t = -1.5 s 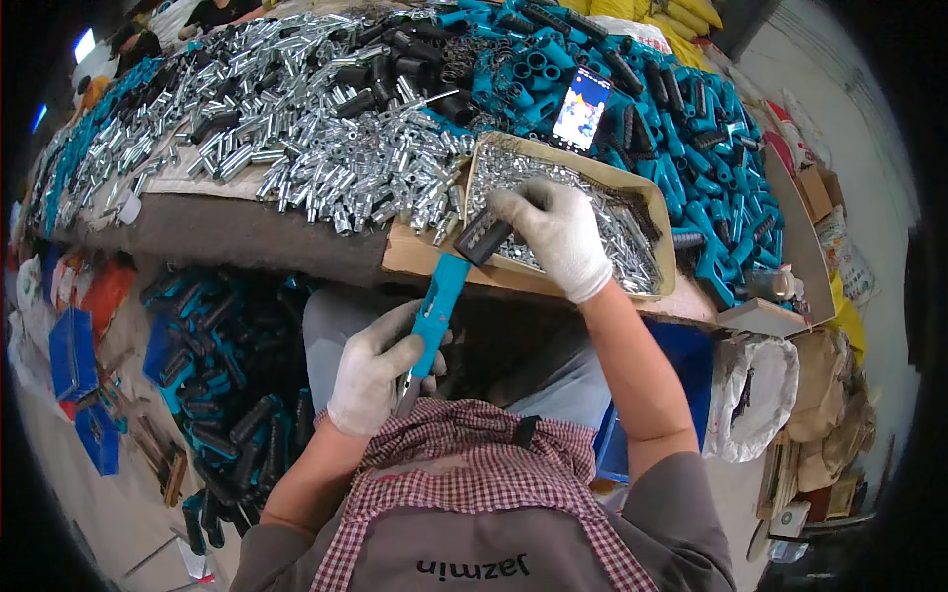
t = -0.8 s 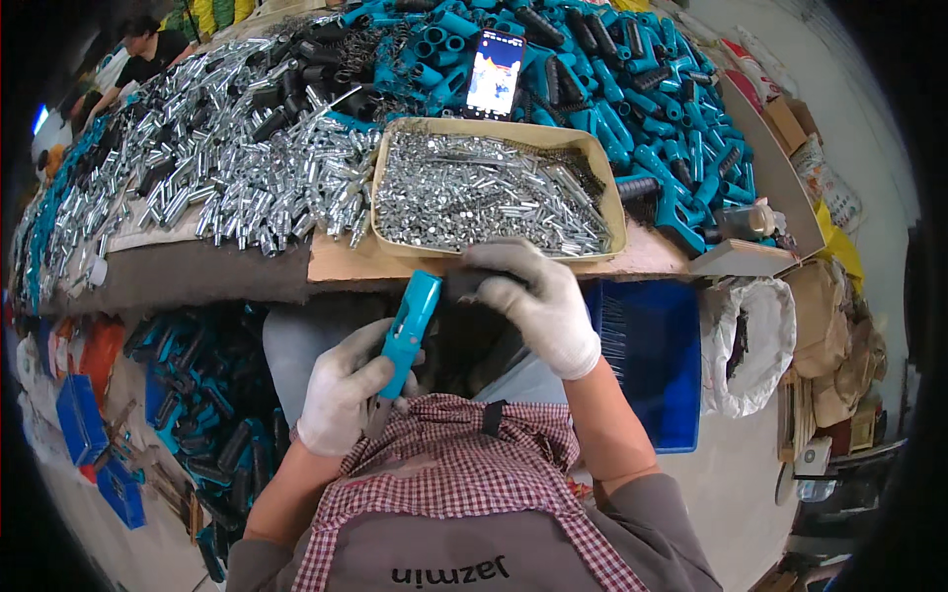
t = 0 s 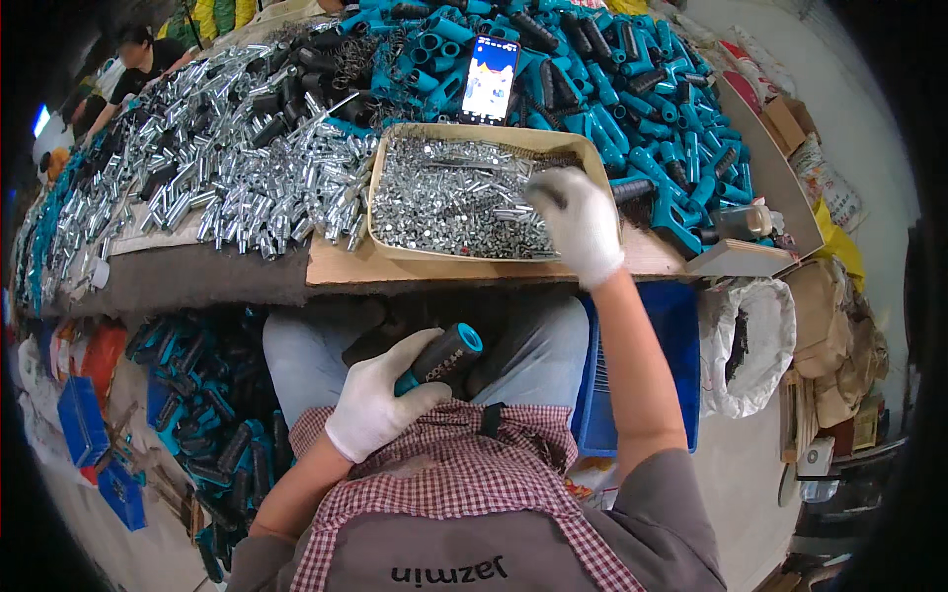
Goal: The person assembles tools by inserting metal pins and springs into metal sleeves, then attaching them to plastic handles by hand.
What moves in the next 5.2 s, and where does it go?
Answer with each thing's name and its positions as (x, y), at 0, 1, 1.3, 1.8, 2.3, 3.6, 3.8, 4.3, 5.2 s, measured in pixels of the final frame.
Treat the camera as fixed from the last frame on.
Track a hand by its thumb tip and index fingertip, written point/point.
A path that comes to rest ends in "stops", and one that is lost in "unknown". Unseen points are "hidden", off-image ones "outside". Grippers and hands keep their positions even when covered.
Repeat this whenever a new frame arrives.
teal barrel housing with metal tube: (410, 380) (404, 376) (410, 380) (406, 381) (388, 388) (356, 396) (351, 397) (338, 409) (347, 390)
black grip sleeve: (441, 355) (445, 359) (446, 359) (443, 358) (427, 364) (409, 403) (380, 380) (359, 396) (361, 376)
dark coil spring: hidden (493, 343) (498, 335) (494, 327) (472, 335) hidden hidden hidden hidden
teal and black pistol-grip handle: (633, 189) (633, 189) (633, 189) (660, 160) (557, 276) (496, 403) (463, 347) (426, 367) (408, 329)
left hand: (445, 394)/(434, 334) (440, 398)/(437, 338) (448, 403)/(443, 339) (443, 402)/(436, 338) (425, 403)/(414, 346) (390, 437)/(387, 386) (365, 414)/(356, 387) (366, 408)/(357, 380) (378, 393)/(366, 371)
right hand: (531, 195)/(534, 188) (505, 336)/(497, 324) (545, 278)/(537, 260) (649, 174)/(653, 153) (595, 250)/(545, 247) (472, 407)/(447, 385) (526, 316)/(470, 280) (492, 316)/(457, 296) (454, 404)/(436, 364)

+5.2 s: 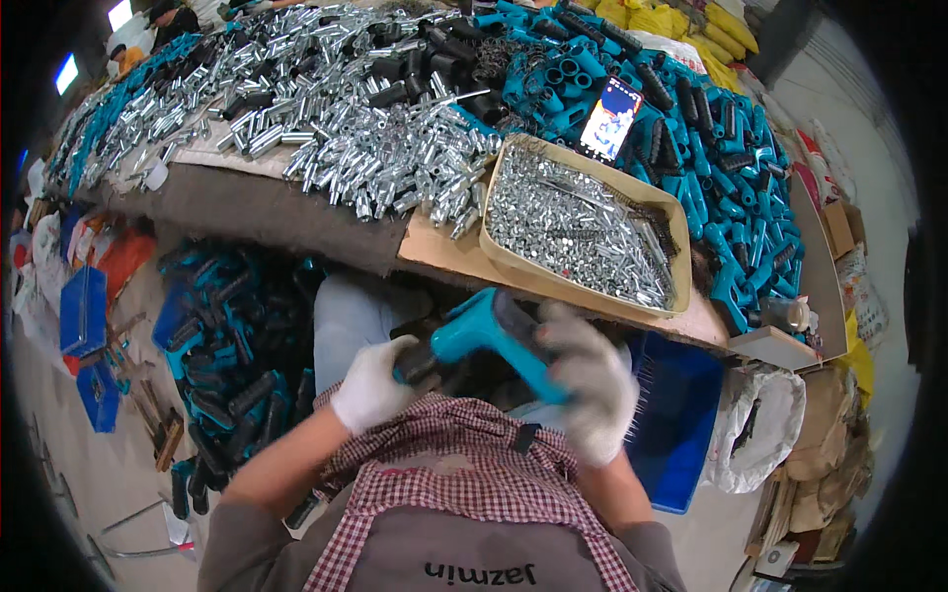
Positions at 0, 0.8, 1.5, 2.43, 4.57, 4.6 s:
teal barrel housing with metal tube: (398, 371) (530, 355) (496, 372) (507, 393) hidden hidden
black grip sleeve: (416, 361) (535, 397) hidden hidden (455, 374) (454, 375)
teal and black pistol-grip handle: (496, 329) (549, 442) (612, 396) (614, 398) (479, 355) (478, 355)
small metal nozzle: hidden hidden (417, 326) (425, 358) hidden hidden
left hand: (429, 383)/(423, 358) (459, 255)/(451, 229) (428, 327)/(431, 322) (425, 375)/(436, 358) (463, 390)/(461, 362) (464, 389)/(462, 361)
right hand: (554, 409)/(539, 368) (521, 376)/(507, 339) (491, 384)/(486, 339) (481, 403)/(487, 372) (468, 393)/(468, 391) (468, 394)/(469, 392)

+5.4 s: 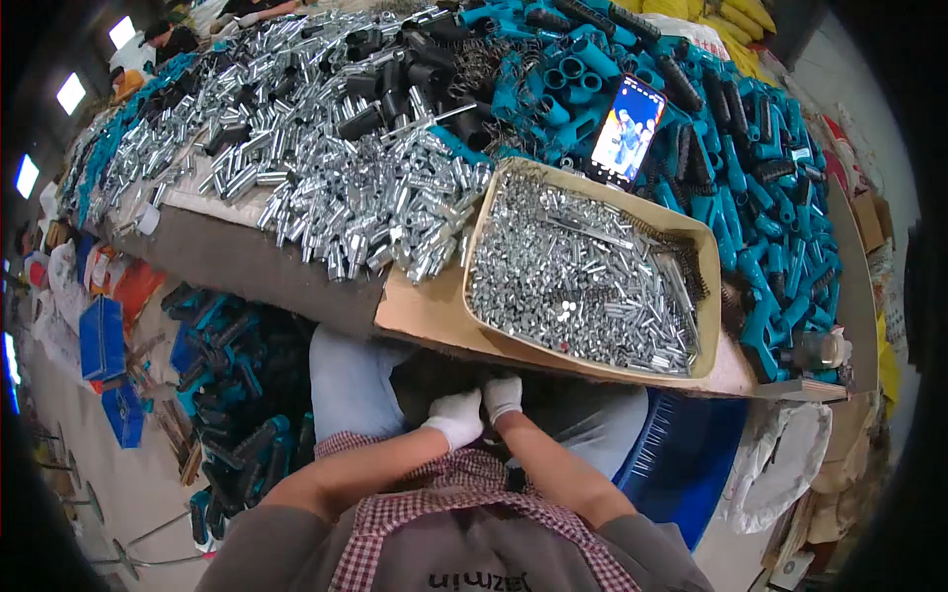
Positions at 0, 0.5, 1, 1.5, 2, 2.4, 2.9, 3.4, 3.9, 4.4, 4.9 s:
teal and black pistol-grip handle: (488, 408) (495, 404) (157, 411) (244, 454) hidden hidden hidden hidden hidden hidden hidden
shiny metal sleeve: hidden hidden hidden hidden hidden hidden (262, 269) (339, 327) (425, 404) (358, 401) (401, 400)
slotted metal inner tube: hidden hidden hidden hidden hidden hidden hidden (469, 164) (450, 409) (387, 434) (459, 434)
short coil spring: hidden hidden hidden hidden hidden hidden hidden hidden hidden (560, 230) (489, 440)
left hand: (480, 416)/(476, 401) (481, 422)/(482, 392) (163, 449)/(144, 403) (215, 465)/(222, 451) (239, 212)/(239, 199) (239, 195)/(237, 193) (249, 272)/(266, 264) (345, 344)/(344, 309) (426, 430)/(428, 387) (384, 431)/(394, 388) (376, 385)/(385, 348)
right hand: (485, 376)/(483, 369) (509, 377)/(507, 364) (523, 388)/(520, 376) (515, 391)/(510, 383) (483, 411)/(467, 401) (448, 185)/(441, 178) (440, 121)/(442, 120) (507, 176)/(494, 156) (464, 419)/(455, 386) (561, 250)/(582, 231) (493, 450)/(494, 429)

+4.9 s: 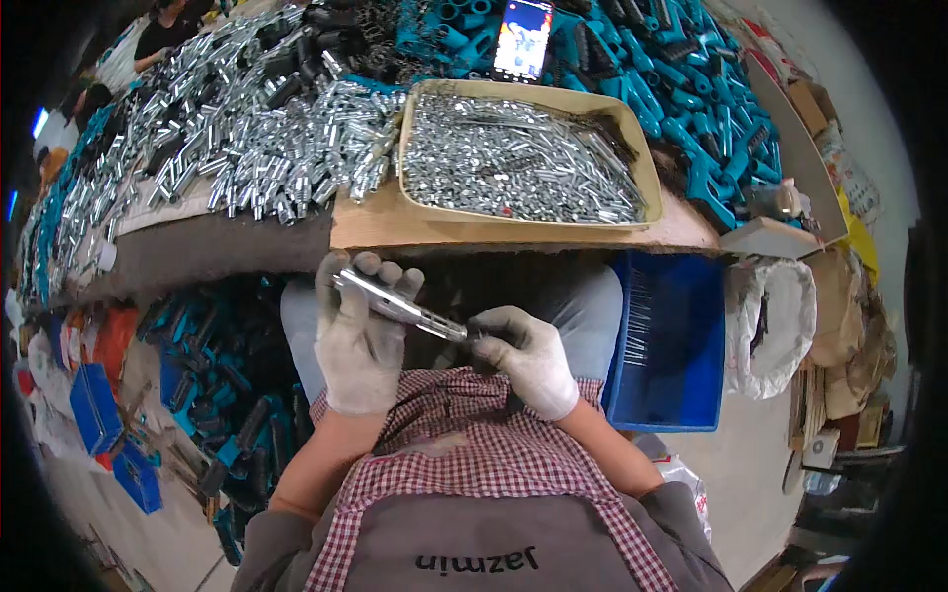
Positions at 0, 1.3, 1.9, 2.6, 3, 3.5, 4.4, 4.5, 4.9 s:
shiny metal sleeve: (375, 295) (463, 359) (450, 348) (408, 334) (390, 343) (392, 374) (404, 380) (403, 380) (412, 382)
slotted metal inner tube: (440, 326) (492, 346) (478, 333) (435, 293) (417, 309) (437, 343) (446, 361) (450, 360) (456, 362)
short coil spring: (472, 334) hidden (495, 322) (450, 273) (432, 285) (460, 324) (469, 348) (472, 347) (478, 351)
long metal pin: hidden hidden hidden (463, 339) (464, 347) (448, 365) (497, 342) stops
left hand: (347, 280)/(350, 250) (480, 367)/(472, 343) (460, 357)/(456, 337) (414, 358)/(399, 311) (392, 357)/(390, 322) (408, 391)/(399, 344) (414, 392)/(415, 360) (416, 394)/(416, 360) (429, 403)/(428, 367)
right hand: (479, 342)/(475, 324) (628, 338)/(616, 333) (624, 312)/(631, 305) (490, 347)/(486, 327) (473, 360)/(460, 339) (471, 358)/(462, 354) (504, 351)/(500, 332) (504, 350)/(500, 332) (491, 353)/(484, 336)

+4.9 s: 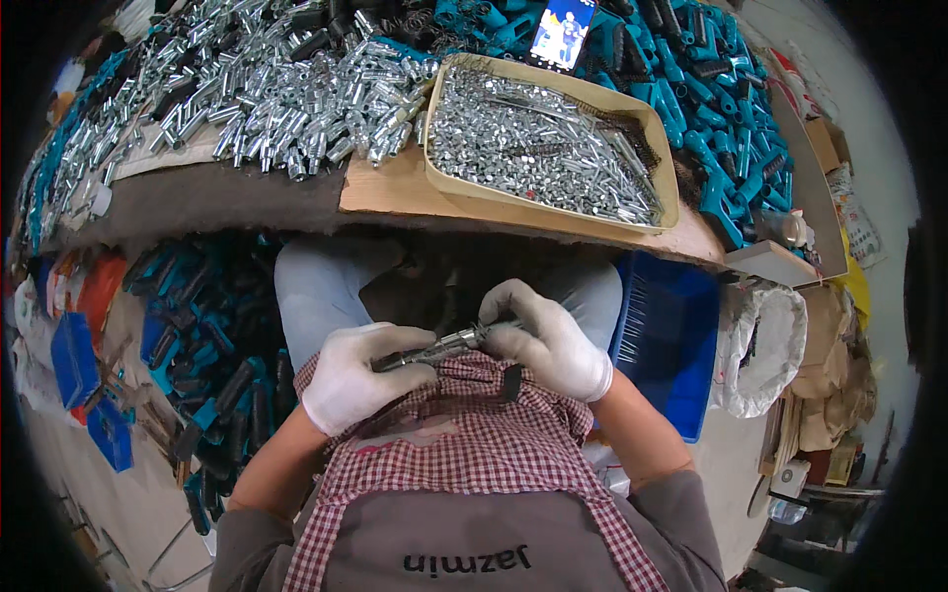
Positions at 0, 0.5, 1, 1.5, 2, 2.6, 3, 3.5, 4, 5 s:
shiny metal sleeve: (407, 358) (417, 358) (411, 339) (387, 337) (400, 331) (392, 329) (403, 344) (420, 378) hidden hidden
slotted metal inner tube: (456, 342) (471, 340) (453, 323) (433, 317) (443, 309) (441, 306) (458, 328) hidden hidden hidden
teal slotted barrel housing: hidden hidden hidden hidden hidden (683, 102) (533, 312) (478, 365) (459, 379) (464, 340)
left hand: (423, 382)/(426, 344) (434, 374)/(433, 341) (422, 357)/(419, 327) (400, 352)/(397, 328) (412, 343)/(406, 317) (406, 346)/(398, 314) (425, 367)/(422, 323) (450, 398)/(450, 345) (475, 406)/(478, 347) (457, 381)/(453, 325)
right hand: (494, 336)/(488, 318) (503, 315)/(459, 307) (559, 266)/(526, 244) (716, 145)/(716, 143) (649, 121)/(655, 117) (693, 121)/(696, 105) (562, 324)/(541, 293) (504, 368)/(482, 339) (483, 373)/(463, 334) (604, 171)/(603, 160)

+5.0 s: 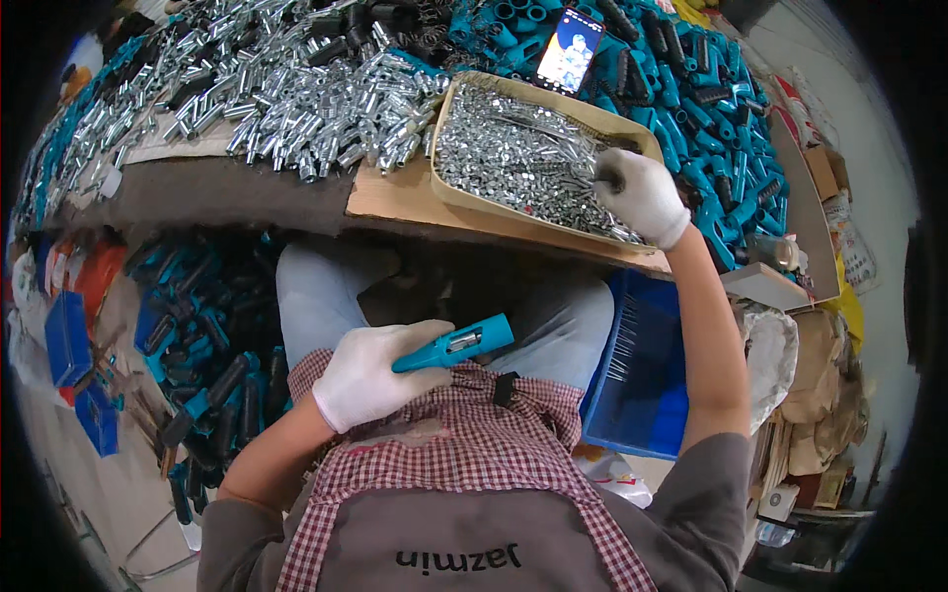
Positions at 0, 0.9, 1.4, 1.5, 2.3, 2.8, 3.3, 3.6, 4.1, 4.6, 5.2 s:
teal slotted barrel housing: (456, 343) (437, 358) (440, 377) (443, 382) (442, 357) (448, 318) (446, 320) (449, 330) (437, 333) (425, 342) (443, 303)
left hand: (448, 383)/(446, 329) (438, 380)/(434, 345) (437, 402)/(430, 372) (438, 407)/(433, 376) (439, 393)/(453, 341) (425, 354)/(432, 302) (422, 355)/(427, 299) (430, 357)/(443, 288) (426, 361)/(432, 282) (432, 365)/(428, 292) (415, 344)/(418, 297)
right hand: (598, 189)/(597, 178) (457, 356)/(463, 337) (454, 398)/(457, 381) (455, 401)/(456, 380) (448, 376)/(462, 353) (580, 204)/(589, 202) (576, 196)/(574, 189) (459, 309)/(463, 292) (470, 345)/(449, 308) (463, 339)/(440, 316) (528, 174)/(536, 173)

